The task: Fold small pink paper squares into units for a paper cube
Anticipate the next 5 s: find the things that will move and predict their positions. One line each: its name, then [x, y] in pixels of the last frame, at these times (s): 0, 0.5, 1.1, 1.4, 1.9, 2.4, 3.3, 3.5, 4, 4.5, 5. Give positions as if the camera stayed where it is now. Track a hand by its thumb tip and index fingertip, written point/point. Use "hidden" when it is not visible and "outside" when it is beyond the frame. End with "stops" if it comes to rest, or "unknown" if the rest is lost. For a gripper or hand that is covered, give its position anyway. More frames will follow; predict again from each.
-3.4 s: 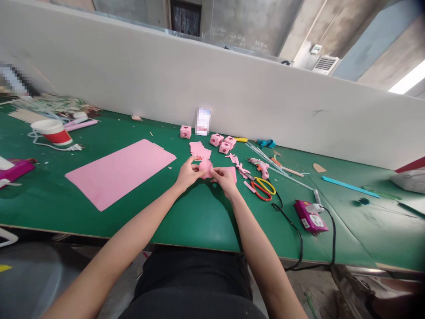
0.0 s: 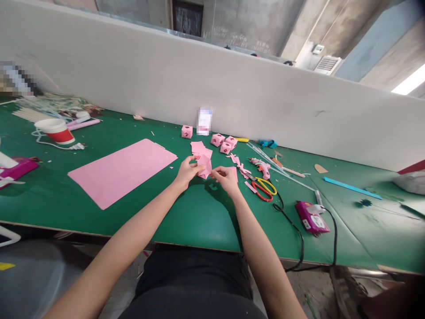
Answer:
right hand: [210, 170]/[211, 175] [211, 169]/[210, 175] [210, 170]/[210, 174] [211, 168]/[212, 171] [213, 167]/[214, 167] [211, 168]/[215, 163] [218, 162]/[216, 165] [217, 164]/[216, 167] [209, 171]/[209, 172] [209, 171]/[211, 174] [213, 168]/[215, 173]

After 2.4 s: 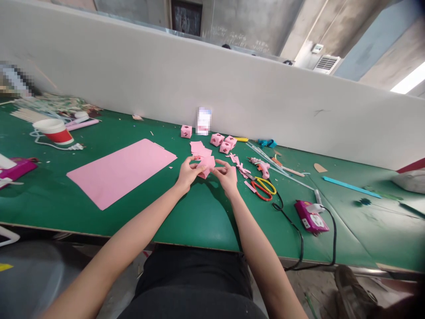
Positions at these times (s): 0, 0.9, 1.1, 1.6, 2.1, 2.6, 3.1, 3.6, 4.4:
small folded pink paper unit: [207, 164] [206, 164] [208, 165] [207, 168] stops
right hand: [211, 168]/[215, 162] [218, 162]/[215, 165] [217, 164]/[216, 167] [209, 171]/[209, 172] [209, 171]/[211, 174] [212, 168]/[215, 173] [213, 166]/[215, 171] [214, 165]/[215, 171] [211, 168]/[212, 172]

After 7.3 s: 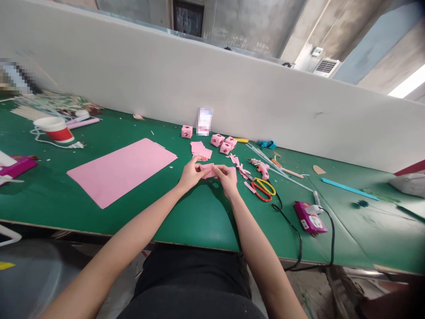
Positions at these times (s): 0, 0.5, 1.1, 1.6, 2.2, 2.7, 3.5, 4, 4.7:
pink paper square folded diagonally: [232, 174] [232, 174] [232, 174] [232, 174] [232, 174] [232, 174] [232, 174] [225, 172] [224, 170]
left hand: [211, 170]/[205, 160] [211, 173]/[206, 162] [202, 166]/[194, 155] [200, 170]/[198, 159] [202, 174]/[206, 169] [202, 178]/[205, 169] [206, 175]/[207, 163] [206, 177]/[206, 163] [208, 172]/[209, 160]
right hand: [213, 166]/[212, 168] [214, 166]/[213, 170] [217, 167]/[217, 166] [211, 172]/[208, 166] [202, 179]/[200, 170] [204, 179]/[202, 172] [229, 174]/[230, 168] [227, 175]/[227, 163] [231, 166]/[228, 161]

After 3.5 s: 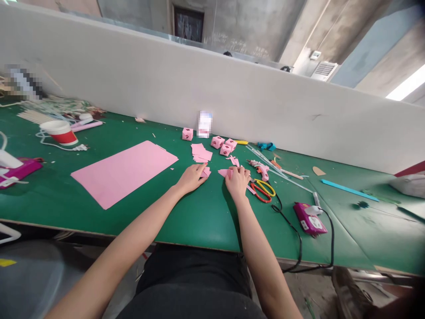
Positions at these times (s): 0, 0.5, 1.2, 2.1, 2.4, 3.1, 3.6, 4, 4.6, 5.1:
pink paper square folded diagonally: [225, 174] [225, 173] [224, 170] [207, 163] [202, 162] [208, 168] [209, 171] stops
left hand: [206, 177]/[207, 165] [207, 178]/[206, 165] [209, 174]/[209, 162] [211, 169]/[203, 154] [203, 169]/[201, 155] [206, 166]/[201, 158] [209, 170]/[205, 162] stops
right hand: [229, 176]/[230, 169] [227, 176]/[227, 165] [231, 167]/[228, 163] [209, 181]/[210, 157] [208, 182]/[210, 158] [204, 179]/[210, 162] [204, 181]/[209, 165] [204, 178]/[207, 168] [206, 173]/[207, 170] [205, 174]/[207, 174]

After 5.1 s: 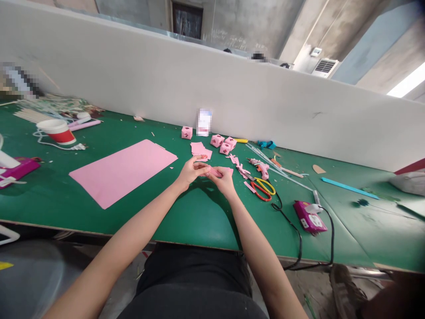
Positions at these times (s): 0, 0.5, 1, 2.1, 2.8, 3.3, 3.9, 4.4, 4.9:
right hand: [205, 172]/[207, 173] [205, 172]/[210, 176] [212, 167]/[213, 167] [211, 168]/[210, 167] [211, 168]/[209, 167] [212, 168]/[210, 169] [211, 168]/[210, 169] [212, 168]/[212, 172] [211, 169]/[209, 174]

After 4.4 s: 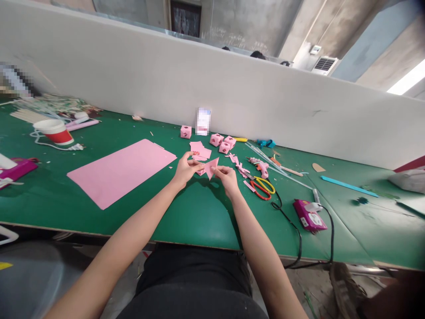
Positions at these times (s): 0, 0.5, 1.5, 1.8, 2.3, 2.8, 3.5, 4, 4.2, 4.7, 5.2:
pink paper square folded diagonally: [211, 167] [208, 166] [206, 165] [205, 164] [203, 163] [202, 163] [210, 166] [212, 168] [213, 169] stops
left hand: [205, 165]/[198, 154] [204, 163]/[197, 155] [203, 162]/[196, 154] [201, 161]/[194, 154] [200, 160]/[193, 154] [199, 160]/[192, 154] [204, 163]/[198, 153] [208, 166]/[201, 155] stops
right hand: [211, 168]/[212, 171] [210, 168]/[209, 173] [207, 170]/[206, 176] [206, 172]/[205, 177] [205, 173]/[205, 178] [206, 171]/[205, 177] [213, 167]/[211, 166] [217, 164]/[215, 166] [218, 163]/[216, 165] [219, 162]/[218, 165] [220, 161]/[218, 163]

